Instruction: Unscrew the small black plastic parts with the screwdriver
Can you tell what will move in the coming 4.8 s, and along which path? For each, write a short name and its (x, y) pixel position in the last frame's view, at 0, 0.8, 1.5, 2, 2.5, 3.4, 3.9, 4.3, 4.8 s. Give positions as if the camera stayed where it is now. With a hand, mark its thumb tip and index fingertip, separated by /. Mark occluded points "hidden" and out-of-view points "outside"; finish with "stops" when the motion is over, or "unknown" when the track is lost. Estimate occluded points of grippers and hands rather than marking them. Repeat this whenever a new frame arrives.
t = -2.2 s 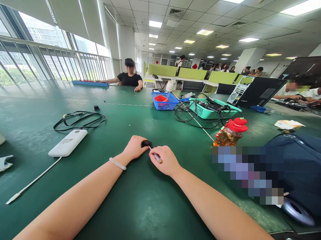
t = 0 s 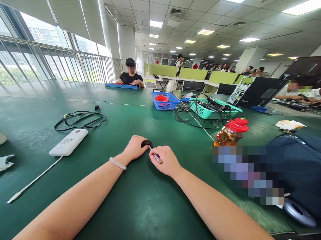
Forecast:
small screwdriver with gold cap: (156, 157) (156, 157) (156, 157) (156, 158) (155, 156) (155, 158) (155, 157) (156, 156) (163, 146)
right hand: (151, 155)/(151, 158) (151, 155)/(151, 158) (151, 155)/(150, 158) (151, 155)/(150, 158) (150, 155)/(148, 155) (152, 156)/(149, 158) (153, 156)/(149, 157) (154, 154)/(151, 156) (161, 143)/(158, 146)

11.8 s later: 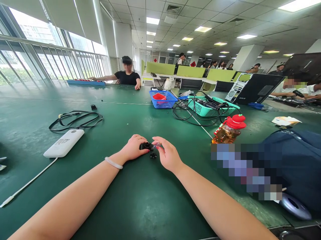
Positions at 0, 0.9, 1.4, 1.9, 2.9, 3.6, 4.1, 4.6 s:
small screwdriver with gold cap: (156, 145) (153, 149) (155, 145) (164, 140) (159, 143) (158, 143) (170, 142) (170, 146)
left hand: (149, 151)/(149, 145) (150, 152)/(148, 145) (150, 151)/(149, 145) (149, 150)/(148, 145) (149, 150)/(151, 142) (148, 147)/(151, 141) (139, 141)/(143, 139) (140, 142)/(142, 142)
right hand: (159, 147)/(151, 138) (153, 150)/(147, 147) (155, 145)/(153, 142) (163, 140)/(163, 135) (159, 144)/(156, 138) (158, 144)/(156, 139) (170, 139)/(173, 132) (171, 138)/(172, 133)

